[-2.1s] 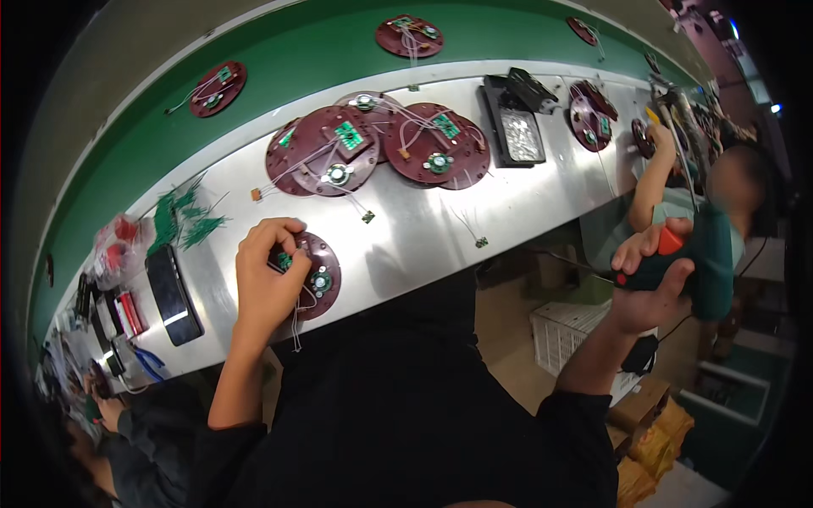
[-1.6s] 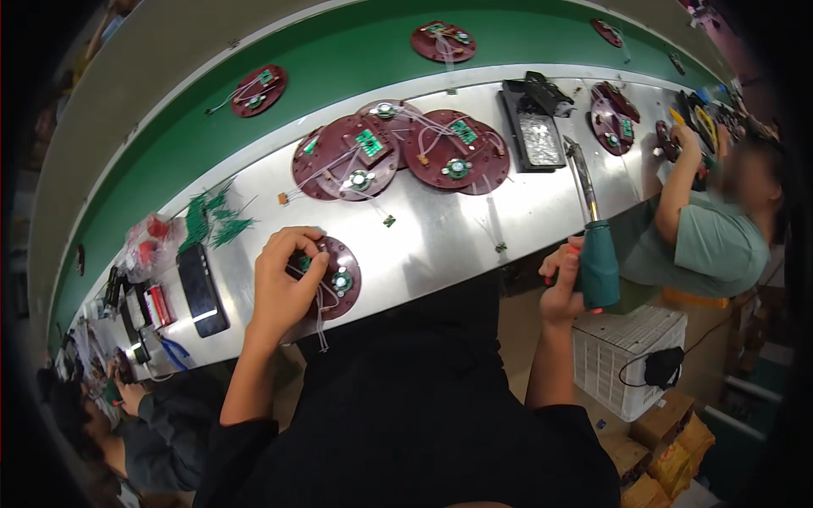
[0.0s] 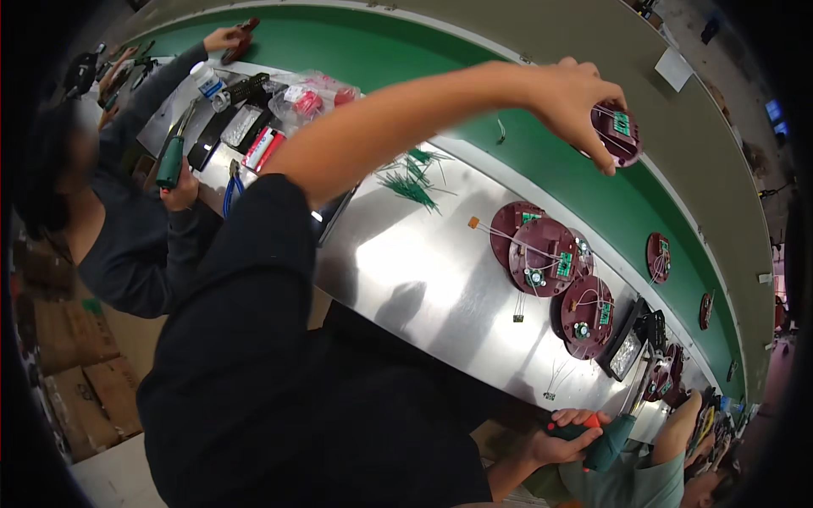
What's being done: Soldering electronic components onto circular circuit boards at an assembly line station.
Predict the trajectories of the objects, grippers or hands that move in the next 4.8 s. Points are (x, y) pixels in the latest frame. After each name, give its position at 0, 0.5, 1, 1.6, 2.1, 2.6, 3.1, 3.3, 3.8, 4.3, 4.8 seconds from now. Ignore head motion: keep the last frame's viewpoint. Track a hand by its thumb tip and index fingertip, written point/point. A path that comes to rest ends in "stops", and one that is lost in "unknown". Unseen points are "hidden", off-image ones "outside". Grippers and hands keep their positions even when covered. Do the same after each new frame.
teal soldering gun: (610, 441) (570, 390) (544, 361) (547, 396) (520, 406) (510, 404) (516, 405) (514, 403) (512, 403) (510, 404) (524, 411)
round maroon circuit board assembly: (611, 135) (450, 303) stops
left hand: (595, 178)/(608, 117) (445, 344)/(466, 283) (437, 174)/(444, 168) (455, 201)/(466, 195) (461, 303)/(473, 289) (460, 301)/(482, 290) stops
right hand: (600, 429)/(602, 412) (552, 398)/(547, 365) (521, 373)/(516, 345) (527, 410)/(518, 378) (500, 416)/(489, 392) (484, 410)/(480, 399) (495, 411)/(485, 397) (490, 410)/(485, 395) (489, 410)/(483, 398) (482, 410)/(482, 399) (501, 426)/(498, 387)

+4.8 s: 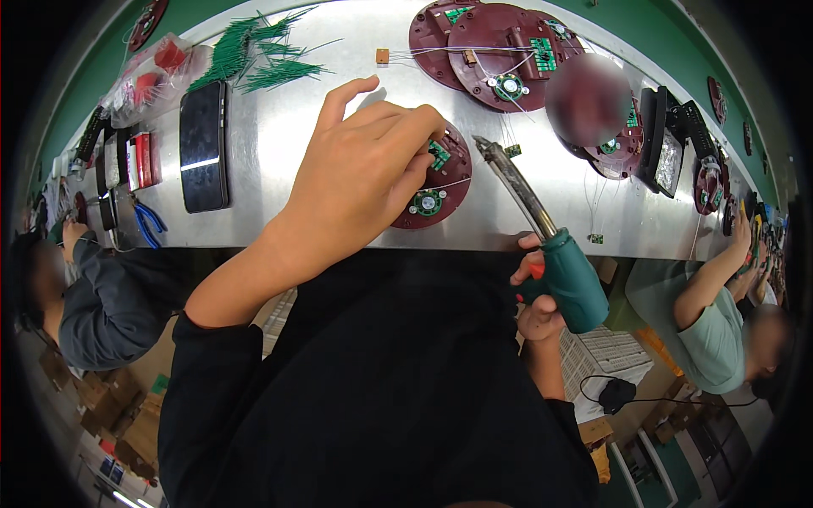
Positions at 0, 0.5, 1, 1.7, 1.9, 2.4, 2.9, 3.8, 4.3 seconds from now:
teal soldering gun: (569, 273) (554, 240) (590, 264) (568, 285) (566, 281) (555, 284) (579, 278) (579, 243) (590, 251)
round maroon circuit board assembly: (417, 170) (422, 184) (425, 193) (427, 200) (427, 199) (427, 200) (423, 203) outside outside
round maroon circuit board assembly: (146, 23) (146, 23) (146, 23) (146, 23) (146, 23) (146, 23) (146, 23) (146, 23) outside
left hand: (421, 155)/(437, 136) (431, 164)/(442, 144) (454, 189)/(457, 175) (448, 190)/(436, 185) (443, 188)/(433, 183) (445, 188)/(434, 182) (440, 190)/(428, 181) outside outside
right hand: (545, 310)/(526, 245) (544, 296)/(496, 214) (571, 325)/(538, 237) (553, 319)/(524, 265) (554, 313)/(518, 279) (544, 313)/(516, 282) (571, 324)/(541, 255) (574, 287)/(545, 229) (582, 294)/(554, 236)

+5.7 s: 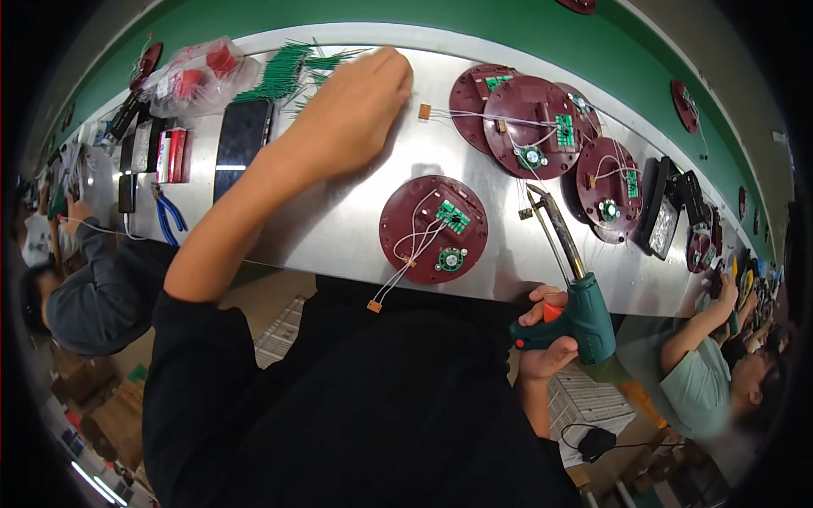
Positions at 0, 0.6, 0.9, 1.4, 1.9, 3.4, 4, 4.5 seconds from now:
teal soldering gun: (587, 312) (549, 323) (549, 323) (546, 322) (547, 324) (566, 331) (579, 334) (566, 323)
round maroon circuit board assembly: (433, 229) (439, 234) (440, 235) (443, 234) (444, 235) (453, 235) (465, 236) (468, 237)
left hand: (401, 98)/(397, 92) (440, 219)/(452, 194) (439, 219)/(467, 191) (442, 216)/(475, 190) (443, 215)/(477, 190) (451, 213)/(475, 189) (464, 222)/(464, 213) (459, 218)/(454, 215)
right hand: (571, 349)/(549, 290) (533, 349)/(510, 320) (532, 350)/(509, 323) (525, 348)/(511, 320) (528, 349)/(509, 323) (547, 358)/(519, 312) (564, 370)/(537, 309) (550, 355)/(526, 303)

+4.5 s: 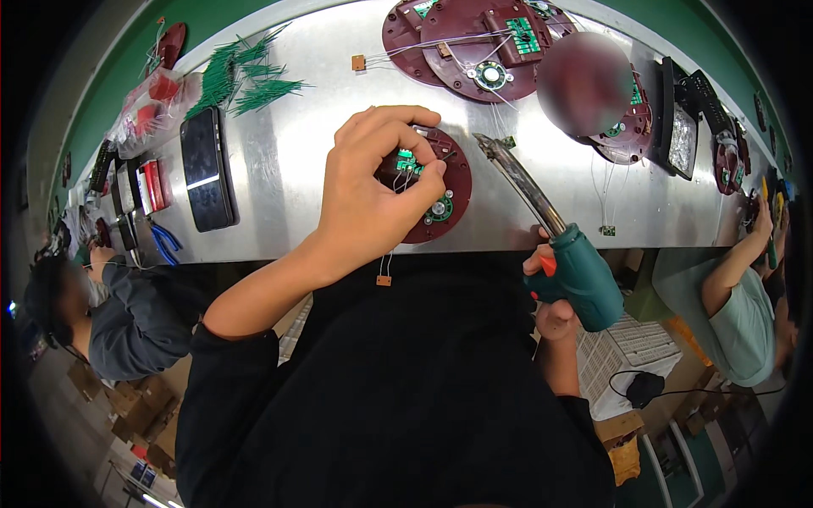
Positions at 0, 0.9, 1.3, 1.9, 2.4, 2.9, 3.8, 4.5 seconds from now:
teal soldering gun: (582, 268) (560, 262) (577, 261) (588, 260) (583, 244) (584, 244) (603, 254) (589, 240)
round maroon circuit board assembly: (418, 185) (422, 183) (424, 185) (393, 186) hidden hidden hidden hidden
round maroon circuit board assembly: (170, 47) (170, 47) (170, 47) (170, 47) (170, 47) outside (389, 174) (403, 192)
left hand: (429, 166)/(421, 163) (422, 166)/(414, 164) (423, 169)/(416, 167) (420, 250)/(437, 178) outside (280, 6)/outside (379, 199)/(374, 145) (279, 92)/(276, 82)
right hand: (563, 311)/(535, 249) (538, 303)/(526, 248) (556, 296)/(535, 259) (564, 305)/(550, 236) (563, 285)/(546, 224) (566, 285)/(549, 224) (588, 298)/(564, 227) (571, 288)/(554, 216)

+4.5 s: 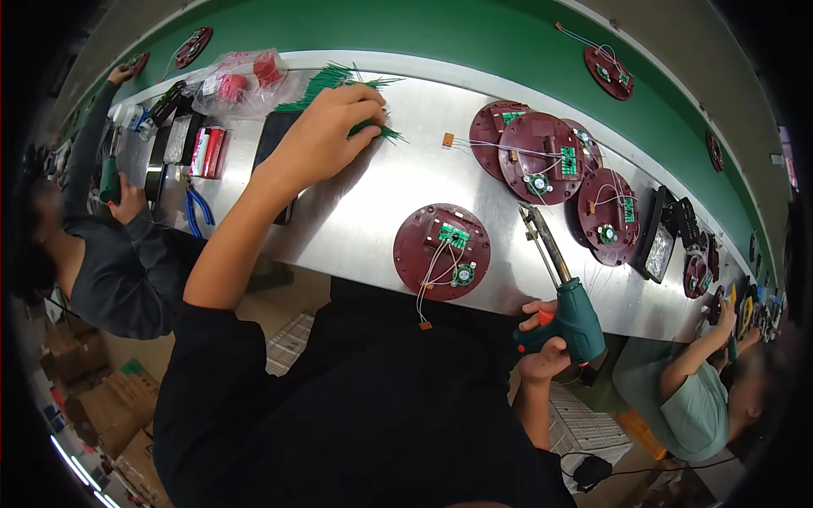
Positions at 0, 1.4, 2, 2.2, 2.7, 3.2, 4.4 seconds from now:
teal soldering gun: (575, 316) (541, 331) (539, 332) (561, 331) (545, 331) (539, 330) (549, 326)
left hand: (373, 131)/(375, 122) (432, 244)/(450, 207) (435, 245)/(453, 218) (436, 235)/(440, 224) (444, 237)/(440, 233) (446, 238)/(442, 233) (453, 235)/(438, 232)
right hand: (559, 348)/(550, 298) (524, 352)/(510, 332) (520, 357)/(510, 331) (546, 362)/(521, 322) (527, 354)/(511, 333) (520, 354)/(509, 331) (532, 353)/(518, 316)

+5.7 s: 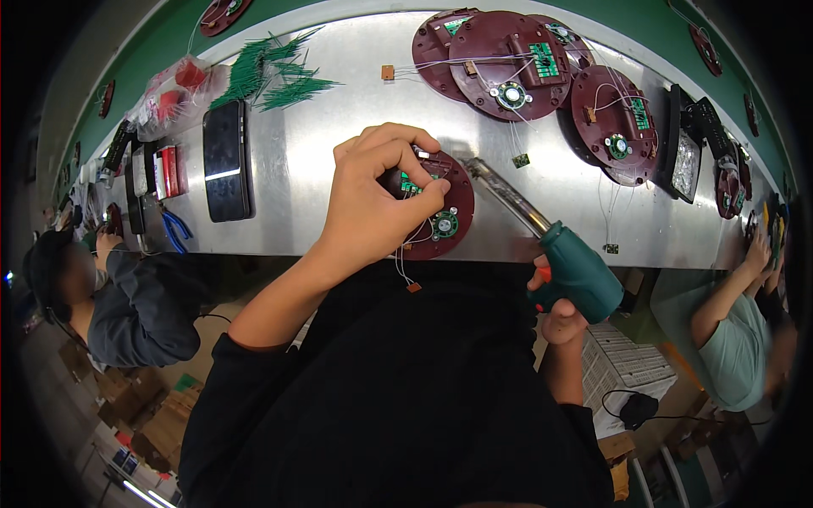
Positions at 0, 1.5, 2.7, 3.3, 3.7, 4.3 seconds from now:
teal soldering gun: (575, 264) (583, 260) (587, 254) (588, 262) (614, 268) (614, 246)
round maroon circuit board assembly: (423, 203) (421, 203) (410, 207) outside stops
round maroon circuit board assembly: (225, 13) (225, 13) (225, 13) (225, 13) outside (402, 179)
left hand: (435, 187)/(418, 188) (438, 187)/(421, 191) (408, 258)/(431, 182) outside (420, 4)/outside (373, 129)/(341, 89)
right hand: (568, 308)/(540, 250) (572, 308)/(544, 248) (582, 302)/(554, 237) (580, 306)/(555, 244) (605, 316)/(577, 238) (607, 302)/(561, 230)

